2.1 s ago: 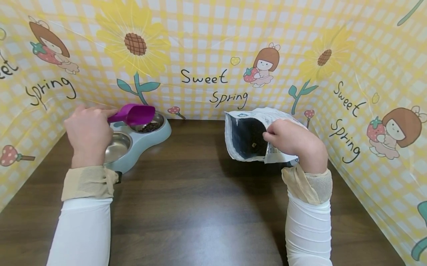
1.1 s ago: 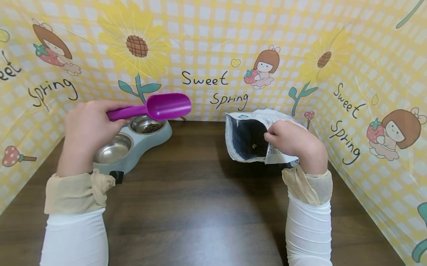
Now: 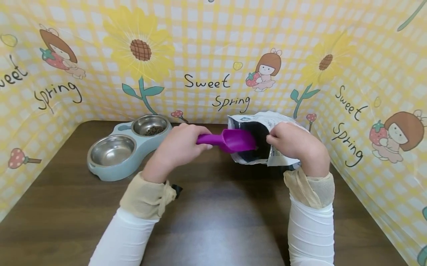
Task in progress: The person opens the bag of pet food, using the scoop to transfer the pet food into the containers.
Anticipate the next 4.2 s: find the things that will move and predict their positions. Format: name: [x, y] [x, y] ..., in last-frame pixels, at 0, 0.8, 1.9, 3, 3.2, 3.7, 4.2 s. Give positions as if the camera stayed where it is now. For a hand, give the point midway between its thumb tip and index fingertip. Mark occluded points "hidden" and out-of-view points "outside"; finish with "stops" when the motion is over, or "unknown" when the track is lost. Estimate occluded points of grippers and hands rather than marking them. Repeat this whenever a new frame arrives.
purple plastic scoop: [230, 140] [244, 137] [247, 147] [245, 144] [243, 143] [242, 142] [238, 140]
left hand: [205, 142] [226, 139] [232, 146] [222, 148] [219, 148] [215, 148] [209, 146]

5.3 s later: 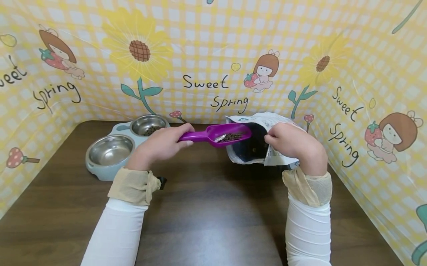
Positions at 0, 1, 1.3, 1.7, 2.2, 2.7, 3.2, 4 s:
purple plastic scoop: [218, 135] [180, 124] [165, 122] [150, 124] [138, 124] [134, 122] [136, 121] [132, 116]
left hand: [187, 139] [150, 132] [138, 130] [122, 131] [110, 130] [109, 126] [110, 124] [111, 117]

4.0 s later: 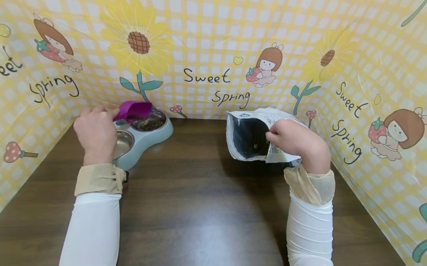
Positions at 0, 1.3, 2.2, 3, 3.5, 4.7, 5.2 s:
purple plastic scoop: [131, 111] [136, 111] [152, 115] [184, 127] [212, 132] [242, 138] [245, 140]
left hand: [110, 112] [109, 109] [121, 120] [152, 131] [181, 134] [219, 133] [228, 139]

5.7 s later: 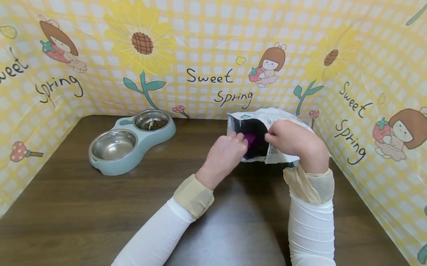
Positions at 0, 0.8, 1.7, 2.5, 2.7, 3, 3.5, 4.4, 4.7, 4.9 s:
purple plastic scoop: [250, 142] [248, 146] [248, 146] [248, 145] [247, 144] [245, 144] [244, 143] [239, 139] [238, 138] [236, 137]
left hand: [234, 142] [229, 146] [227, 149] [224, 147] [222, 147] [222, 148] [217, 149] [207, 145] stops

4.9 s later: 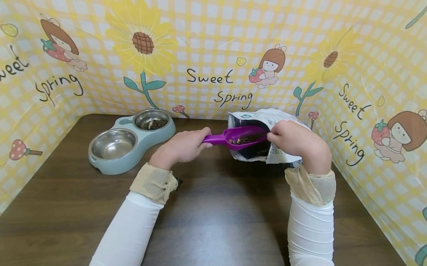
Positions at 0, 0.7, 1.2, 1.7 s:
purple plastic scoop: [236, 137] [230, 136] [213, 132] [162, 123]
left hand: [204, 144] [196, 142] [179, 139] [131, 135]

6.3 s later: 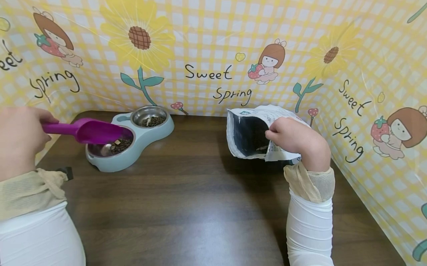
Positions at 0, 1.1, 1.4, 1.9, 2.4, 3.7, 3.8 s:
purple plastic scoop: [90, 131] [94, 127] [102, 123] [122, 117] [151, 120] [197, 133] [203, 133]
left hand: [46, 131] [50, 125] [59, 124] [83, 120] [115, 124] [164, 135] [170, 133]

